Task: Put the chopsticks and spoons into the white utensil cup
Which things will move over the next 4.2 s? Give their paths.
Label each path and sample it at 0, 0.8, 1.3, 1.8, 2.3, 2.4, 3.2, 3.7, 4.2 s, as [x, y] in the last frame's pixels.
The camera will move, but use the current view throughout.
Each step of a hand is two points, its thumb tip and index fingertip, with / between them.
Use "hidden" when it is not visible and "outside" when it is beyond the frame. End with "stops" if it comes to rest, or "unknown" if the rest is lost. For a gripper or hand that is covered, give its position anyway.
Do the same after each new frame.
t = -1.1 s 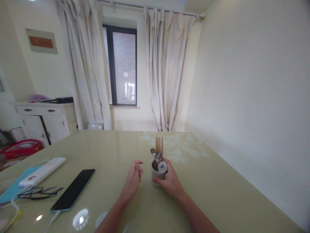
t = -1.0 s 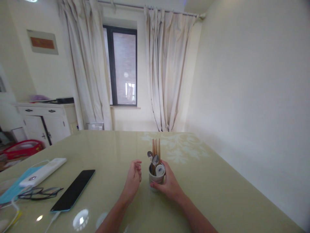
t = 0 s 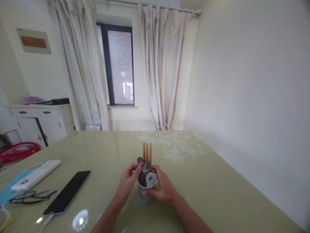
bunch of wooden chopsticks: [147, 157] [147, 157] [147, 157] [149, 162] [150, 159] [150, 157] [114, 147] [115, 155] [116, 154]
left hand: [143, 166]/[143, 170] [142, 166]/[143, 170] [137, 152]/[144, 153] [154, 153]/[155, 153] [156, 146]/[155, 150] [155, 143]/[155, 147] [118, 132]/[117, 131] [120, 142]/[119, 143] [123, 147]/[121, 150]

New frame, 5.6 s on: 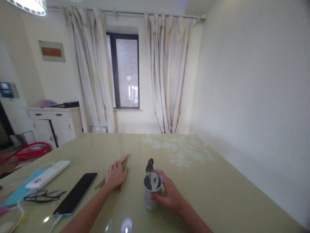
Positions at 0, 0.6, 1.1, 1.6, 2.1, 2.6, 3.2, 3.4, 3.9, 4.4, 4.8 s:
bunch of wooden chopsticks: [114, 171] [114, 172] [117, 170] [120, 165] [119, 167] [115, 171] stops
metal spoon: [149, 172] [149, 172] [149, 172] [149, 172] [149, 172] [147, 171] [120, 175] [119, 176] [116, 177] stops
long metal spoon: [151, 163] [151, 163] [151, 163] [151, 163] [151, 163] [151, 163] [151, 163] [151, 163] [151, 167] [124, 165] [119, 180]
left hand: [126, 167]/[119, 163] [124, 164]/[115, 161] [124, 166]/[115, 162] [121, 170]/[121, 162] [126, 164]/[129, 158] [143, 165]/[141, 170] [129, 164]/[123, 168] [125, 164]/[123, 167] [152, 160]/[150, 164] [129, 150]/[125, 153] [127, 166]/[124, 166]

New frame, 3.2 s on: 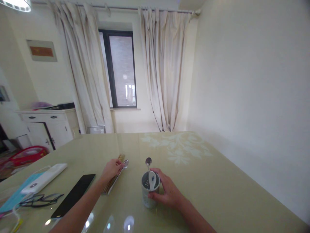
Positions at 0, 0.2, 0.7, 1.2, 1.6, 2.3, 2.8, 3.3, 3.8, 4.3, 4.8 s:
metal spoon: [119, 175] [118, 176] [112, 179] stops
long metal spoon: [148, 167] [148, 167] [147, 167] [121, 166] [118, 180] [115, 179] [114, 180] [112, 182] stops
white ceramic soup spoon: [152, 180] [152, 180] [152, 180] [152, 180] [152, 180] [152, 180] [152, 180] [151, 174] [119, 165] [121, 170] [123, 169]
left hand: [127, 163]/[122, 168] [124, 164]/[122, 167] [150, 159]/[149, 163] [127, 150]/[123, 153] [126, 165]/[123, 166] [120, 163]/[120, 166] [137, 158]/[137, 160] [149, 164]/[150, 167] [124, 153]/[121, 156] [122, 161]/[121, 162] [121, 161]/[122, 162]

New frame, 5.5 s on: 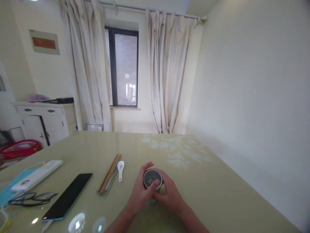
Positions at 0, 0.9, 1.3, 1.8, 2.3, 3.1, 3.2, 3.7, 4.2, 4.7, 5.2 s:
white utensil cup: [153, 184] [134, 164] [134, 166] [134, 166] [134, 166] [135, 165] [143, 171] [160, 192] [157, 198] stops
wooden chopstick: hidden hidden hidden hidden hidden hidden hidden hidden hidden [138, 155] [174, 164]
left hand: [156, 180]/[152, 166] [136, 166]/[125, 155] [156, 191]/[158, 174] [163, 199]/[166, 191] [161, 196]/[160, 201] [139, 167]/[131, 158] [146, 174]/[141, 164] [114, 164]/[115, 165] [107, 171]/[107, 174] [131, 164]/[134, 160] [154, 184]/[152, 164]
right hand: [149, 193]/[152, 172] [154, 181]/[155, 184] [148, 196]/[151, 198] unknown

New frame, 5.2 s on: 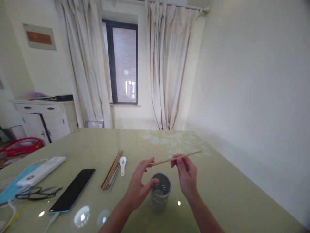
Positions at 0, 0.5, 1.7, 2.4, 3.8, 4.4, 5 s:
wooden chopstick: [175, 159] [168, 168] [164, 172] stops
wooden chopstick: hidden hidden hidden [176, 165] [166, 172] stops
left hand: [156, 177]/[154, 159] [167, 213]/[167, 184] [109, 167]/[108, 171] [157, 182]/[164, 172] [160, 184]/[164, 168] [159, 184]/[161, 168] [110, 165]/[110, 168]
right hand: [178, 157]/[174, 157] [166, 159]/[164, 163] [163, 165]/[161, 174] [170, 168]/[165, 170] [165, 169]/[164, 176] [163, 170]/[164, 176] [170, 163]/[165, 170]

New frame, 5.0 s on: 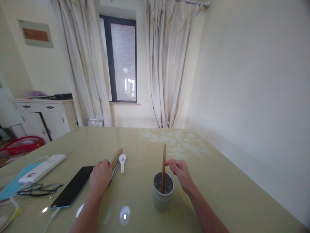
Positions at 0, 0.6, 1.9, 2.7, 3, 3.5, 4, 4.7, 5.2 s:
wooden chopstick: hidden [122, 148] [167, 168] [166, 168] [166, 168] [166, 168] hidden hidden hidden
wooden chopstick: hidden hidden hidden hidden [115, 136] [179, 160] [168, 158] [164, 166] [164, 165]
left hand: [109, 163]/[109, 165] [119, 155]/[120, 155] [110, 166]/[109, 170] [109, 167]/[109, 170] [114, 155]/[116, 152] [132, 161]/[136, 151] [112, 165]/[110, 168] stops
right hand: [168, 160]/[163, 167] [178, 157]/[170, 160] [165, 161]/[163, 169] [163, 162]/[163, 170] [175, 157]/[170, 158] [183, 156]/[175, 158] [167, 150]/[165, 152] [158, 148]/[162, 156] [159, 143]/[161, 150]

